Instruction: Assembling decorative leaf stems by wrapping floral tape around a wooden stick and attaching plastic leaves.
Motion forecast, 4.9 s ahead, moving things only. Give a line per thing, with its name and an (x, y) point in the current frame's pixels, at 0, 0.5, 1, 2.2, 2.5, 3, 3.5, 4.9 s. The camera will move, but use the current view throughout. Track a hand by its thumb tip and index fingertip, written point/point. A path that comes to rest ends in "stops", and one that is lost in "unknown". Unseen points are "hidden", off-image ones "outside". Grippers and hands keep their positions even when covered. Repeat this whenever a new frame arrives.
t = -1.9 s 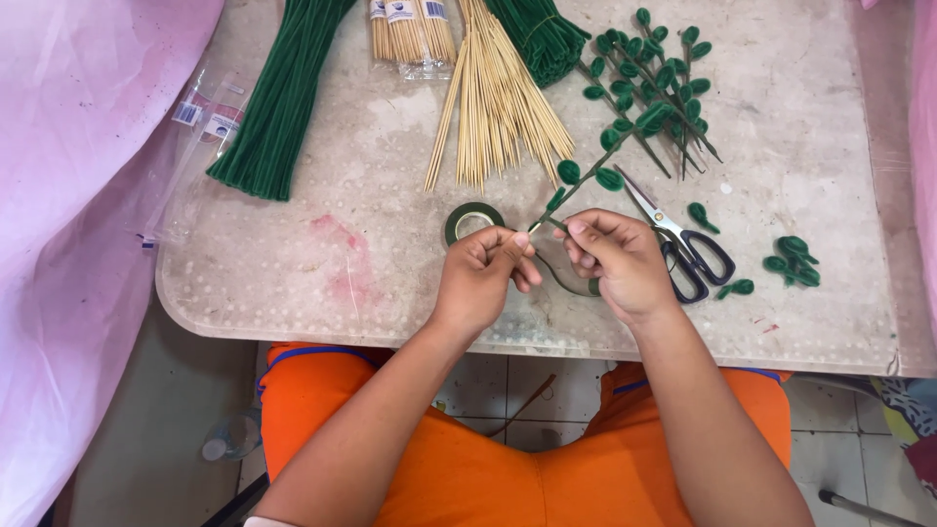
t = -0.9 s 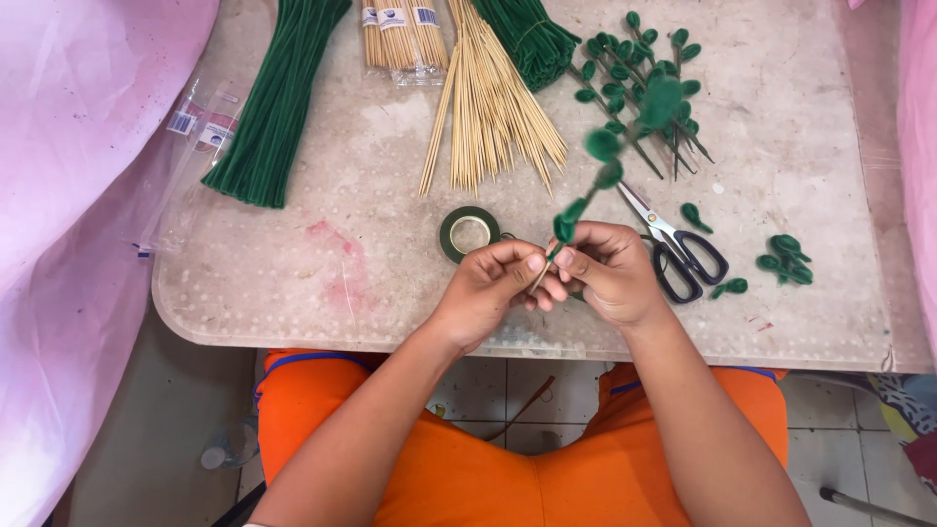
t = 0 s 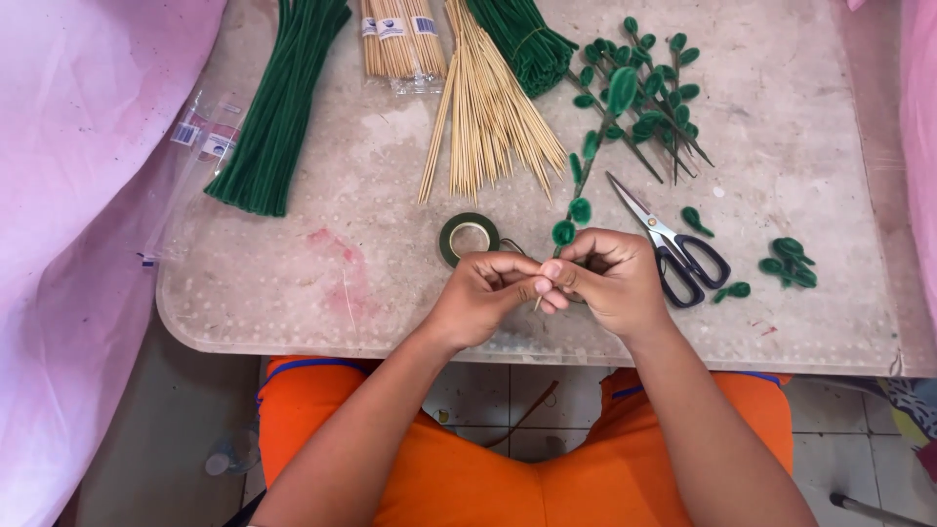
wooden stick stem with green leaves: (578, 190) (578, 195) (545, 199) (510, 205) (519, 206) (526, 205) (529, 201) (481, 246)
green floral tape strip: (574, 297) (579, 301) (642, 251) (634, 283) (622, 280) (617, 279) (617, 275) (607, 283)
left hand: (555, 285)/(563, 277) (548, 277)/(564, 286) (541, 269)/(538, 250) (528, 243)/(504, 243) (520, 237)/(515, 236) (509, 231)/(499, 217) (526, 237)/(526, 241) (478, 188)/(474, 207)
right hand: (542, 268)/(551, 268) (543, 271)/(542, 281) (528, 276)/(542, 271) (507, 275)/(514, 294) (508, 274)/(508, 291) (508, 267)/(516, 298) (518, 272)/(511, 286) (499, 308)/(507, 332)

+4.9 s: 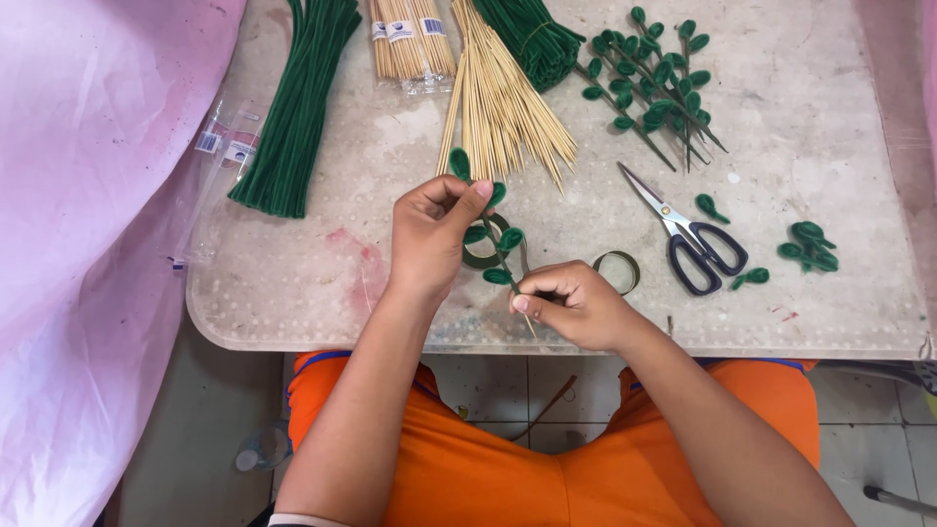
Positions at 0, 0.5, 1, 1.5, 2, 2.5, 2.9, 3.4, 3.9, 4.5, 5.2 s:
wooden stick stem with green leaves: (493, 239) (522, 217) (590, 167) (566, 160) (573, 165) (584, 168) (597, 175) (578, 168) (588, 172) (587, 176) (576, 171)
small green leaf: (710, 206) (710, 206) (710, 206) (713, 205) (687, 190) (622, 228) (606, 216) (587, 233) (583, 233) (571, 235) (565, 229)
green floral tape strip: (619, 271) (625, 269) (576, 302) (594, 296) (594, 298) (594, 299) (581, 301) (573, 303) (575, 303) (568, 304) (567, 306)
left hand: (489, 182)/(485, 200) (465, 175)/(492, 171) (568, 270)/(565, 276) (555, 255)/(555, 256) (562, 259)/(561, 259) (568, 263)/(568, 265) (574, 268)/(572, 272) (559, 261)/(558, 260) (567, 270)/(565, 267) (555, 261)/(563, 264) (547, 254)/(554, 263)
right hand: (513, 300)/(521, 323) (525, 282)/(541, 313) (560, 234)/(549, 236) (702, 210)/(714, 196) (698, 190)/(679, 164) (630, 225)/(619, 216) (590, 226)/(602, 202) (580, 235)/(577, 216) (576, 236)/(582, 221) (566, 239)/(573, 222) (567, 252)/(567, 249)

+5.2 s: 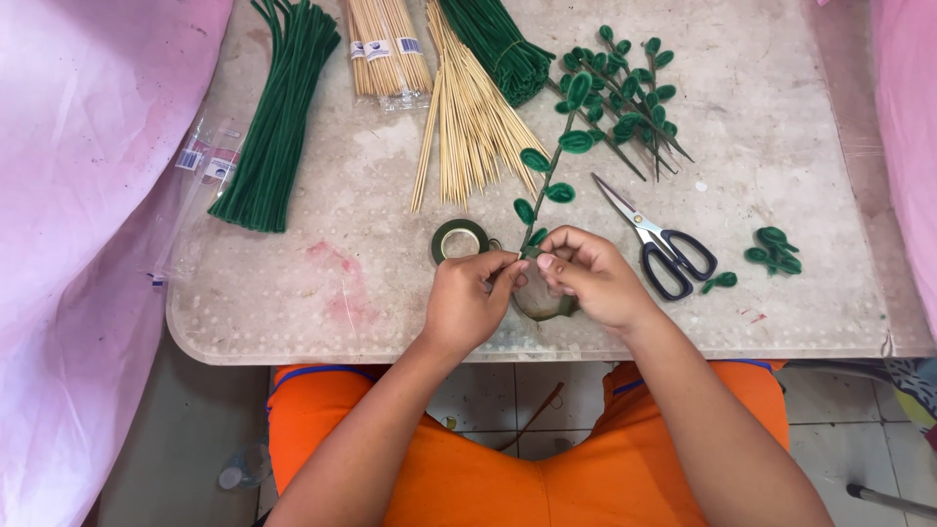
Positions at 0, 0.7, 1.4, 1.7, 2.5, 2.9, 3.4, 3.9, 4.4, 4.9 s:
wooden stick stem with green leaves: (546, 181) (528, 176) (548, 179) (547, 177) (571, 182) (582, 187) (542, 191) (564, 188) (552, 184) (565, 181)
small green leaf: (537, 237) (533, 234) (540, 231) (545, 235) (545, 251) (539, 258) (553, 241) (558, 254) (555, 239) (545, 251)
green floral tape strip: (542, 312) (538, 315) (542, 314) (544, 314) (549, 314) (556, 309) (550, 315) (575, 309) (549, 317) (553, 313)
left hand: (521, 262)/(528, 270) (522, 264)/(526, 268) (529, 260)/(533, 265) (527, 259)/(536, 265) (542, 277)/(546, 289) (534, 275)/(546, 296) (554, 285)/(554, 263) (544, 285)/(546, 290) (551, 279)/(558, 279) (554, 280)/(562, 281)
right hand: (541, 260)/(541, 257) (530, 250)/(525, 247) (536, 246)/(533, 246) (537, 251)/(531, 250) (535, 252)/(528, 260) (540, 267)/(525, 273) (544, 258)/(553, 263) (544, 267)/(520, 265) (541, 264)/(543, 266) (543, 271)/(542, 276)

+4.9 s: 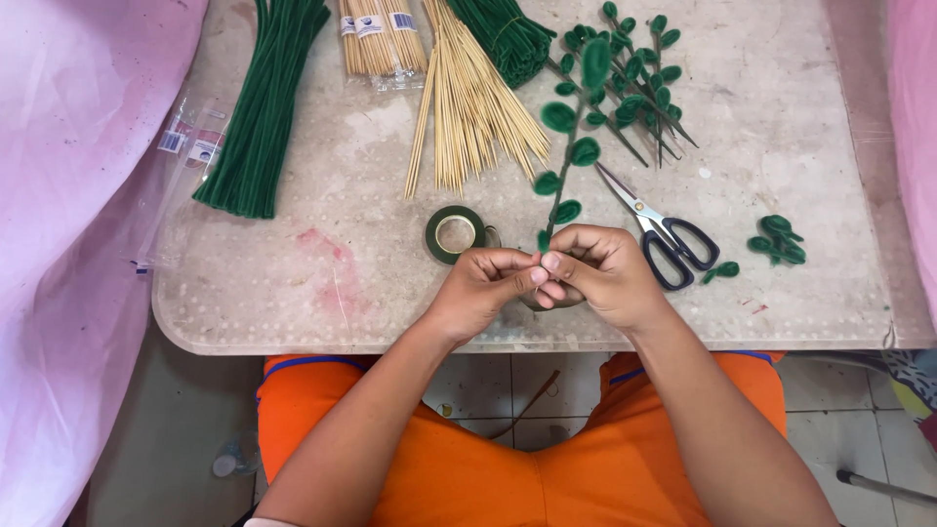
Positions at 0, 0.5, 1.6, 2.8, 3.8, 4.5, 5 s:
wooden stick stem with green leaves: (565, 167) (555, 167) (547, 178) (505, 192) (520, 185) (491, 183) (501, 181)
small green leaf: (543, 240) (559, 235) (559, 239) (535, 258) (527, 245) (506, 234) (515, 238)
green floral tape strip: (550, 305) (573, 300) (545, 305) (556, 323) (552, 328) stops
left hand: (552, 271)/(560, 271) (547, 271)/(558, 279) (528, 269)/(541, 245) (534, 255)/(540, 253) (525, 246)/(524, 226) (513, 253)/(508, 217) (531, 270)/(521, 215)
right hand: (541, 261)/(540, 266) (552, 258)/(533, 255) (524, 271)/(547, 273) (525, 279)/(516, 289) (536, 271)/(529, 277) (534, 265)/(531, 285) (518, 282)/(533, 276)

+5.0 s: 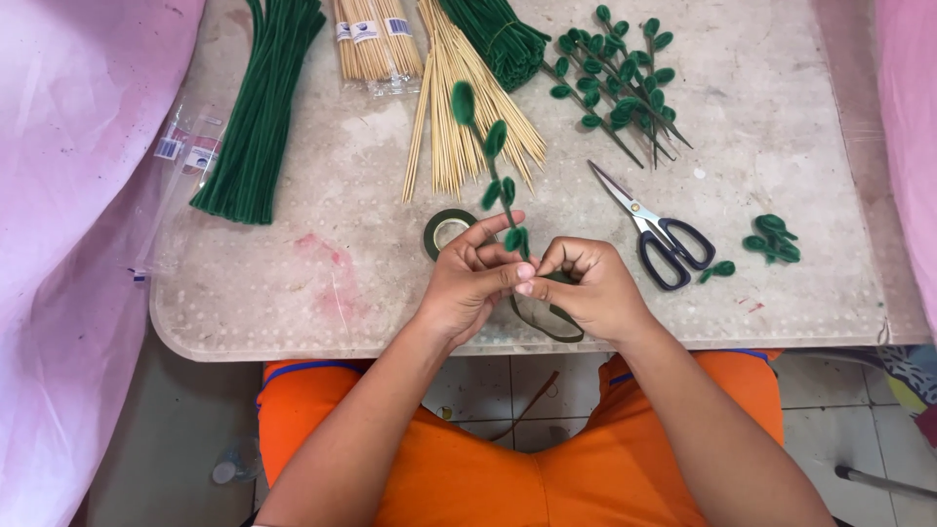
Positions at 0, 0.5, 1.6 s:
small green leaf: (512, 240) (500, 236) (527, 224)
left hand: (529, 272)/(518, 218) (515, 254)/(517, 218) (526, 264)/(518, 224)
right hand: (516, 284)/(531, 278) (531, 276)/(528, 295) (530, 283)/(546, 295)

